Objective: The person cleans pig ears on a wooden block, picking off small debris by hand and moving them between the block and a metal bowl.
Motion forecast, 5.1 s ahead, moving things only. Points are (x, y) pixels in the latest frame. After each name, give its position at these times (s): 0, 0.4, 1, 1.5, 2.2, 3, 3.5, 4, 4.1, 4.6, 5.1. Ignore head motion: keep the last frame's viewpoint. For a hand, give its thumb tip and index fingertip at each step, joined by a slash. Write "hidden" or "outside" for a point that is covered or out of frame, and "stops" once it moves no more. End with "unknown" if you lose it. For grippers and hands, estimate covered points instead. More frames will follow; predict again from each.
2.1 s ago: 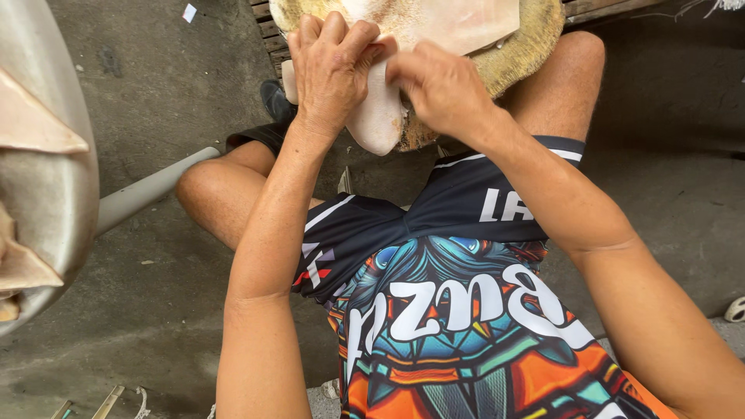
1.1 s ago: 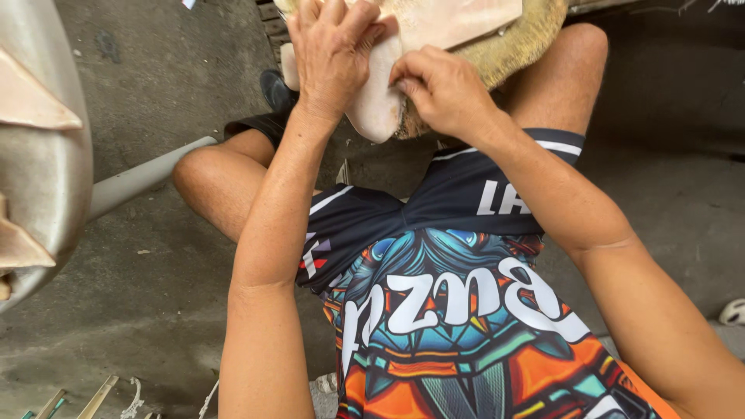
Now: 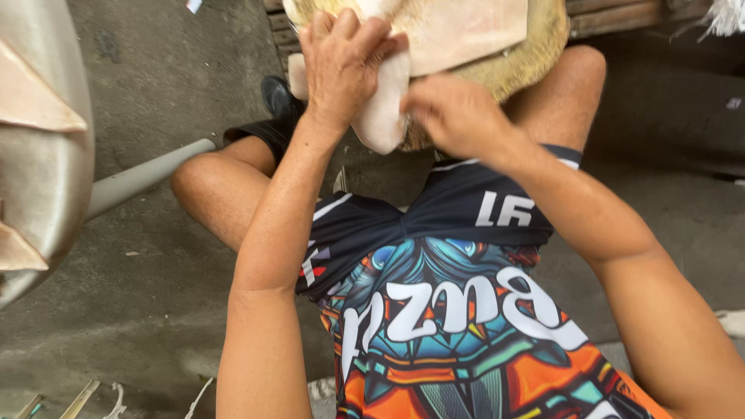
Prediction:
pale smooth pig skin piece: (381, 101) (382, 103) (377, 104) (380, 98) (381, 102) (381, 98) (377, 100) (384, 94) (383, 98) (388, 71) (380, 97)
left hand: (402, 43)/(385, 37) (397, 41)/(386, 27) (400, 40)/(383, 33) (397, 37)/(390, 22) stops
right hand: (408, 107)/(403, 103) (414, 92)/(408, 89) (401, 102)/(392, 97) (400, 126)/(396, 124) (408, 129)/(403, 125) (414, 119)/(410, 113) (402, 117)/(399, 114) (403, 151)/(392, 149) (394, 153)/(384, 150) (383, 153)/(377, 146) (402, 120)/(398, 117)

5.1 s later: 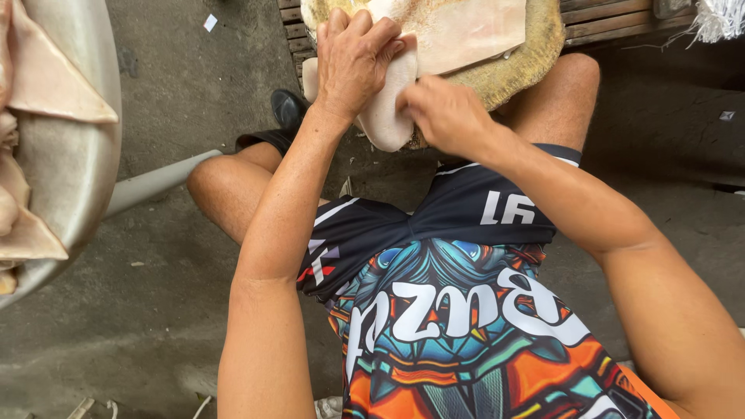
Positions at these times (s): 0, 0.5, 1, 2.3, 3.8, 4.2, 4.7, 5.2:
pale smooth pig skin piece: (387, 99) (387, 100) (387, 101) (396, 68) (386, 52) (387, 43) (388, 63) (384, 60)
small razor blade: hidden hidden hidden (489, 143) hidden hidden hidden (430, 107)
left hand: (407, 40)/(395, 34) (406, 43)/(394, 36) (409, 47)/(395, 36) (422, 1)/outside (364, 21)/outside (354, 17)/outside (351, 16)/outside (344, 14)/(336, 5)
right hand: (408, 120)/(404, 117) (412, 166)/(404, 164) (413, 101)/(410, 97) (498, 139)/(494, 134) (419, 90)/(413, 91) (400, 84)/(393, 89) (423, 31)/(416, 29) (436, 97)/(430, 92)

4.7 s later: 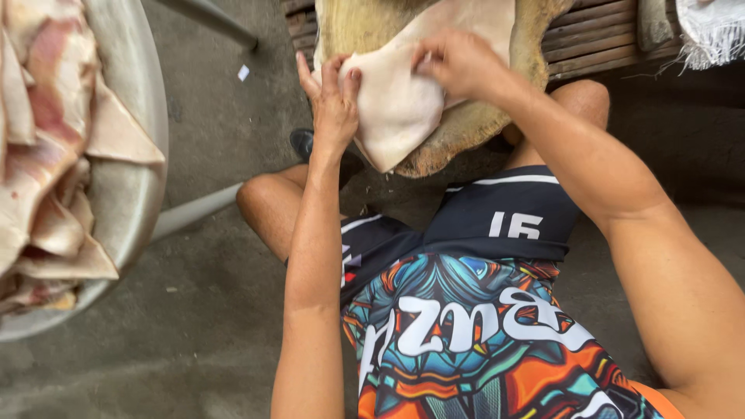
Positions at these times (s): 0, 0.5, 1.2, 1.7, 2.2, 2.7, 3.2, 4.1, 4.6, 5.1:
pale smooth pig skin piece: (393, 105) (391, 102) (389, 130) outside outside (457, 27) (457, 27) outside outside outside
small razor blade: hidden (429, 143) (462, 173) (492, 106) (436, 156) (414, 208) (443, 192) (489, 160) (502, 159) (520, 129)
left hand: (357, 70)/(347, 54) (352, 68)/(346, 61) (401, 100)/(379, 97) outside (433, 180)/(417, 145) (396, 200)/(373, 172) (369, 125)/(347, 96) outside unknown
right hand: (419, 79)/(413, 77) (432, 134)/(428, 130) (469, 169)/(464, 168) (504, 108)/(497, 103) (448, 148)/(439, 148) (422, 201)/(415, 202) (447, 187)/(441, 188) (495, 150)/(488, 151) (508, 152)/(501, 153) (527, 124)/(521, 123)

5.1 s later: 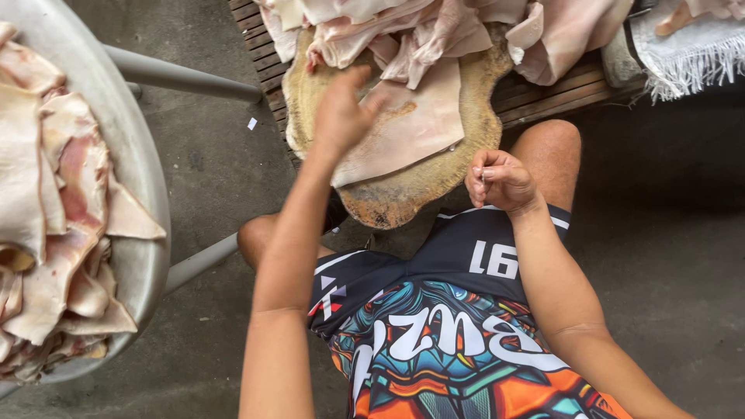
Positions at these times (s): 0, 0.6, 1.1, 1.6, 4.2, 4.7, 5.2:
pig skin piece with brown streak: (405, 122) (405, 122) (405, 122) (412, 132) (363, 171) (375, 181) (368, 173)
small razor blade: (481, 178) (478, 179) (488, 175) (494, 174) hidden (376, 141) hidden
crumpled pinkish pig skin piece: (433, 41) (467, 28) hidden hidden hidden hidden hidden
left hand: (397, 82)/(374, 57) (467, 43)/outside unknown
right hand: (487, 172)/(480, 172) (485, 174)/(477, 172) (493, 171)/(487, 172) (501, 170)/(493, 170) (387, 167)/(385, 166) (380, 160)/(380, 156) (387, 187)/(384, 186)

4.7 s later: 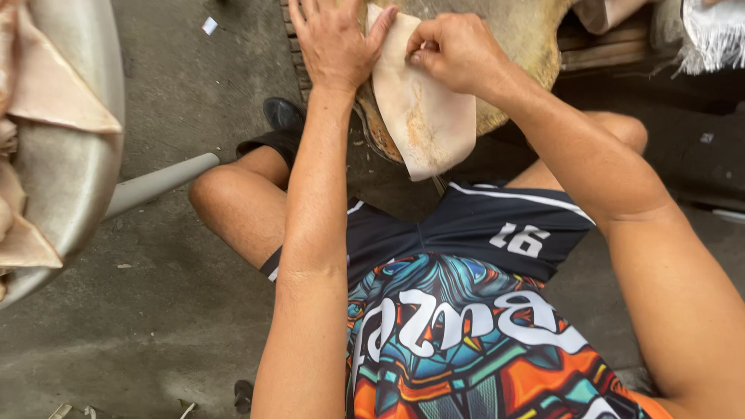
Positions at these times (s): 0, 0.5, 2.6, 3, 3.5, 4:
pig skin piece with brown streak: (423, 99) (419, 87) (420, 75) (417, 71) (418, 85) (416, 87)
right hand: (415, 81)/(413, 77) (419, 115)/(412, 115) (401, 140)/(394, 139) (401, 138)/(394, 136) (418, 139)/(413, 138) (414, 126)/(407, 125)

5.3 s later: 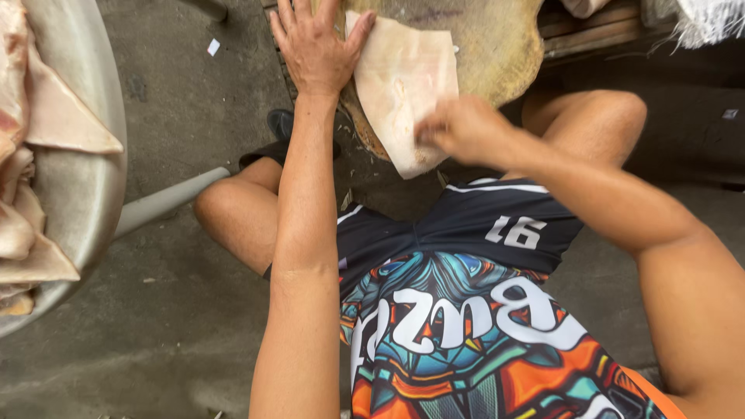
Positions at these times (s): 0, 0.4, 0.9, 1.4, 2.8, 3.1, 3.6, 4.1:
small razor blade: hidden (417, 151) (405, 101) hidden (423, 154) (424, 152) (401, 99) hidden
left hand: (371, 16)/outside (370, 16)/outside (372, 17)/outside (371, 18)/outside (373, 16)/outside (373, 14)/outside (370, 12)/outside (385, 60)/(342, 60)
right hand: (421, 131)/(414, 129) (417, 135)/(413, 130) (410, 122)/(407, 120) (430, 130)/(426, 128) (430, 131)/(419, 130) (426, 134)/(420, 131) (407, 114)/(401, 110) (411, 153)/(404, 150)

